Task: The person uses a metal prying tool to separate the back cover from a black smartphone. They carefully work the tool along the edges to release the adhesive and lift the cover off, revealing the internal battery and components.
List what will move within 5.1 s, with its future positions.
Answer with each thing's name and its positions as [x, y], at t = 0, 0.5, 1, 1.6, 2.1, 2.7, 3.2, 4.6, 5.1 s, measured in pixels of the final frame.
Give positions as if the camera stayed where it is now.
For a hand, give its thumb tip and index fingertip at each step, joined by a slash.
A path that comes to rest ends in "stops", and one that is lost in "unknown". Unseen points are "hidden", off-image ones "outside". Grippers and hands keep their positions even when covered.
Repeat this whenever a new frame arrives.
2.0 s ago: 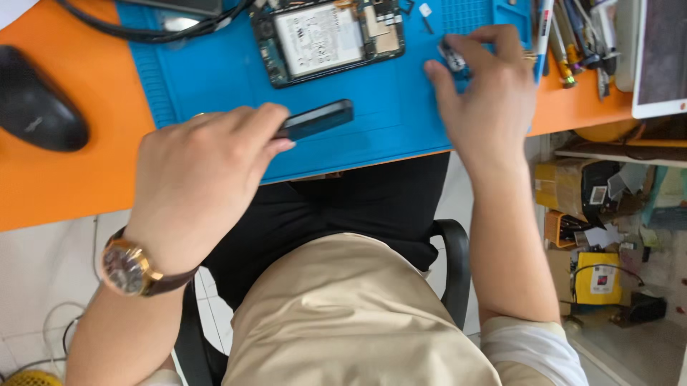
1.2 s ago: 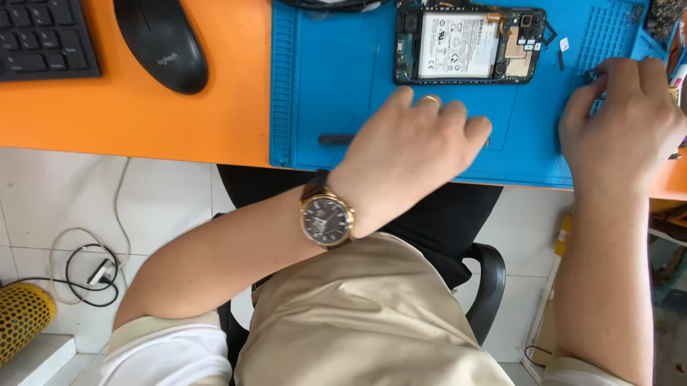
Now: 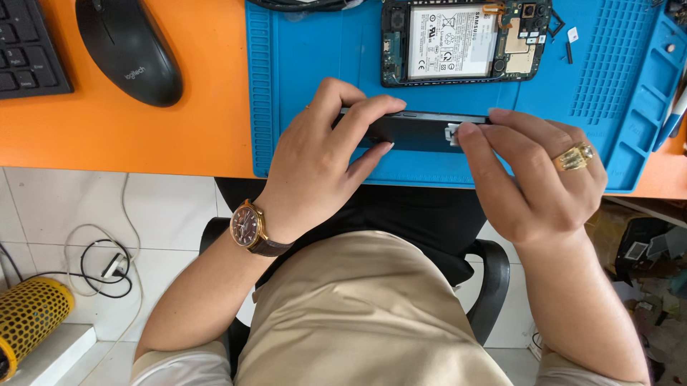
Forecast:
black smartphone: [416, 129] [415, 126] [418, 132] [420, 145] [419, 147] [417, 147] [420, 144] [414, 152] [416, 156]
metal razor blade: [453, 133] [455, 119] [444, 123] [439, 142] [433, 150] [434, 144] [443, 138] [441, 151] [440, 157]
left hand: [384, 137]/[395, 103] [386, 141]/[393, 93] [380, 144]/[393, 108] [383, 142]/[398, 128] [383, 147]/[394, 131] [385, 147]/[395, 134] [385, 145]/[396, 126] [403, 157]/[430, 163] [409, 161]/[433, 167]
right hand: [469, 120]/[460, 132] [472, 112]/[463, 116] [454, 110]/[469, 135] [454, 136]/[478, 162] [499, 142]/[482, 179] [454, 143]/[469, 152] [449, 143]/[461, 141] [458, 148]/[478, 165] [460, 156]/[480, 167]

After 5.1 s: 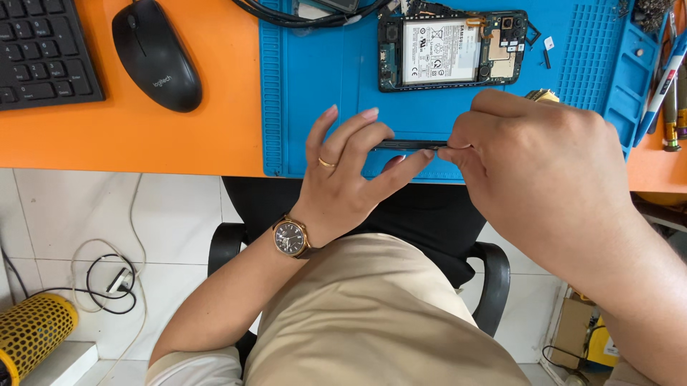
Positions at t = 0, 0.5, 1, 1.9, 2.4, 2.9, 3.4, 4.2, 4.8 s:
black smartphone: [411, 145] [421, 142] [426, 147] [416, 152] [419, 150] [419, 152] [432, 146] [435, 141] [434, 135]
metal razor blade: [435, 150] [601, 90] [595, 88] stops
left hand: [405, 151]/[427, 153] [428, 143]/[433, 150] [434, 155]/[438, 162] [457, 160]/[470, 160] [420, 168]/[426, 161] [465, 173]/[461, 171] [447, 162]/[450, 160] [444, 134]/[448, 144] [443, 120]/[456, 131]
right hand: [452, 145]/[471, 155] [592, 92]/[620, 69] [478, 147]/[474, 136] [480, 149]/[468, 144] [471, 156]/[469, 148] [478, 157]/[471, 150] [482, 149]/[476, 144] [481, 147]/[482, 159] [494, 133]/[488, 152]

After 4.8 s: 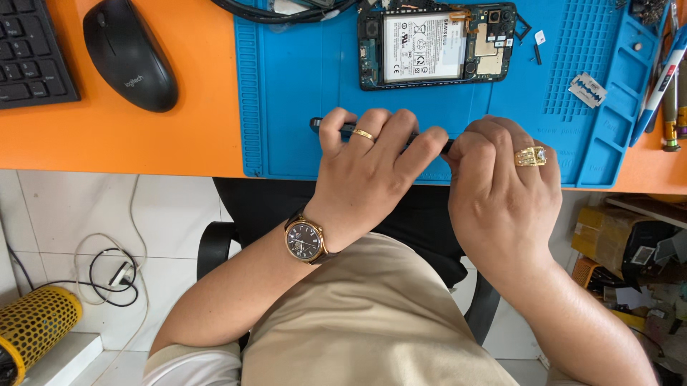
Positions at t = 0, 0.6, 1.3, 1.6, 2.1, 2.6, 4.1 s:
black smartphone: [410, 138] [371, 127] [376, 122] [376, 124] [395, 137] [381, 142] [380, 143]
left hand: [420, 122]/[431, 134] [440, 126]/[447, 135] [444, 122]/[444, 130] [444, 121]/[446, 133] [451, 158]/[453, 151] [431, 160]/[434, 173] [450, 171]/[441, 169]
right hand: [473, 135]/[466, 156] [469, 135]/[473, 148] [471, 128]/[475, 148] [480, 128]/[477, 147] [454, 147]/[469, 126] outside outside

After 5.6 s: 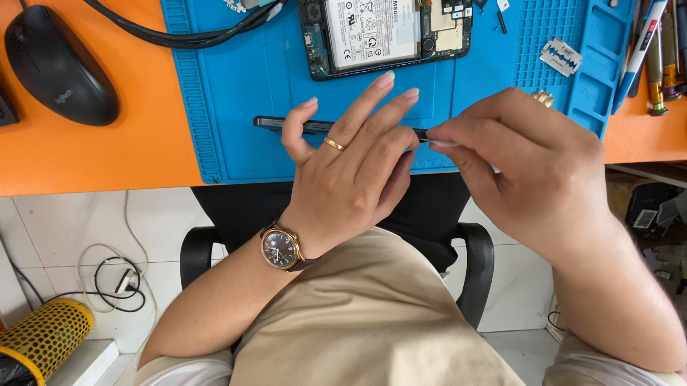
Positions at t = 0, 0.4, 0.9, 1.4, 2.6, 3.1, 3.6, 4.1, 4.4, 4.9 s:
clear plastic prying card: [442, 143] [434, 154] [442, 152] [445, 158] [456, 162] [457, 152] [464, 157] [447, 165] [449, 158] [444, 165]
left hand: [409, 138]/[407, 147] [401, 128]/[403, 143] [406, 132]/[405, 143] [406, 136]/[406, 144] [403, 137]/[411, 147] [411, 135]/[416, 152] [410, 132]/[416, 152] [426, 151]/[412, 165] [419, 133]/[411, 157] [422, 148]/[409, 168]
right hand: [442, 131]/[435, 134] [445, 137]/[444, 149] [458, 139]/[455, 155] [451, 144]/[451, 151] [473, 136]/[456, 149] [463, 143]/[455, 143] [470, 141]/[452, 146] [461, 155]/[452, 150] [461, 145]/[454, 144] [455, 142]/[452, 151]

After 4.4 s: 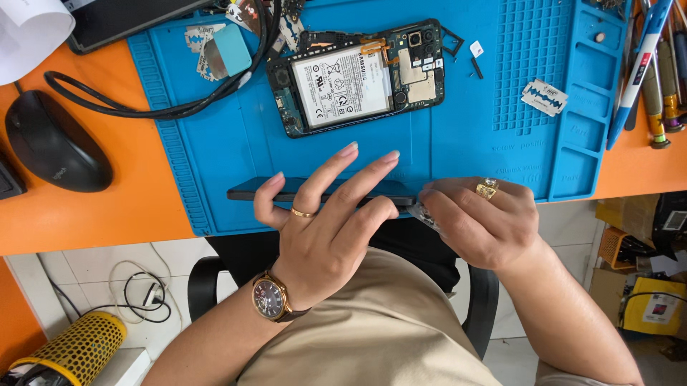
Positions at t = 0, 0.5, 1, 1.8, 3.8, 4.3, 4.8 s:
black smartphone: [327, 193] [326, 196] [325, 196] [324, 195] [349, 254] [317, 262] [367, 246]
clear plastic prying card: [423, 214] [418, 223] [422, 223] [416, 210] [490, 242] [471, 252] [448, 265]
left hand: [390, 193]/[383, 218] [392, 209]/[381, 227] [390, 203]/[382, 224] [368, 199]/[386, 216] [374, 292]/[347, 214] [329, 253]/[278, 215] [389, 275]/[375, 233]
right hand: [434, 203]/[428, 199] [427, 200]/[426, 207] [429, 215]/[424, 208] [418, 199]/[421, 194] [487, 236]/[467, 240] unknown

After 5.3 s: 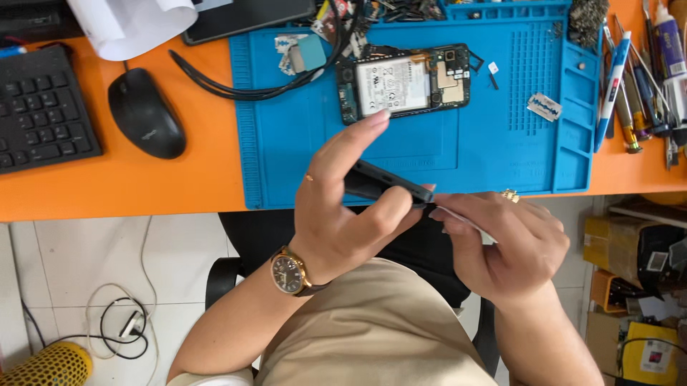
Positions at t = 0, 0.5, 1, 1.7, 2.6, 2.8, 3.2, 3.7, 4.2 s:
black smartphone: [384, 186] [376, 186] [381, 190] [398, 148] [386, 194] [386, 192] [382, 192] [392, 156] [406, 127]
phone back cover: hidden [358, 213] [389, 223] [406, 183] [381, 241] [382, 240] [376, 243] [392, 200] [425, 174]
clear plastic prying card: [462, 219] [425, 224] [434, 218] [432, 181] hidden hidden hidden hidden hidden
left hand: [420, 185]/[402, 189] [368, 197]/[367, 147] [383, 204]/[384, 151] [381, 144]/[378, 163] [365, 207]/[374, 167] [360, 205]/[368, 172] [354, 206]/[358, 184] [378, 164]/[362, 167] [368, 147]/[345, 170]
right hand: [458, 217]/[442, 201] [455, 201]/[437, 205] [431, 210]/[416, 198] [440, 166]/[445, 177] [422, 199]/[417, 199] [417, 193]/[411, 191] [417, 194]/[403, 187] [409, 185]/[400, 179] [409, 176]/[410, 181]

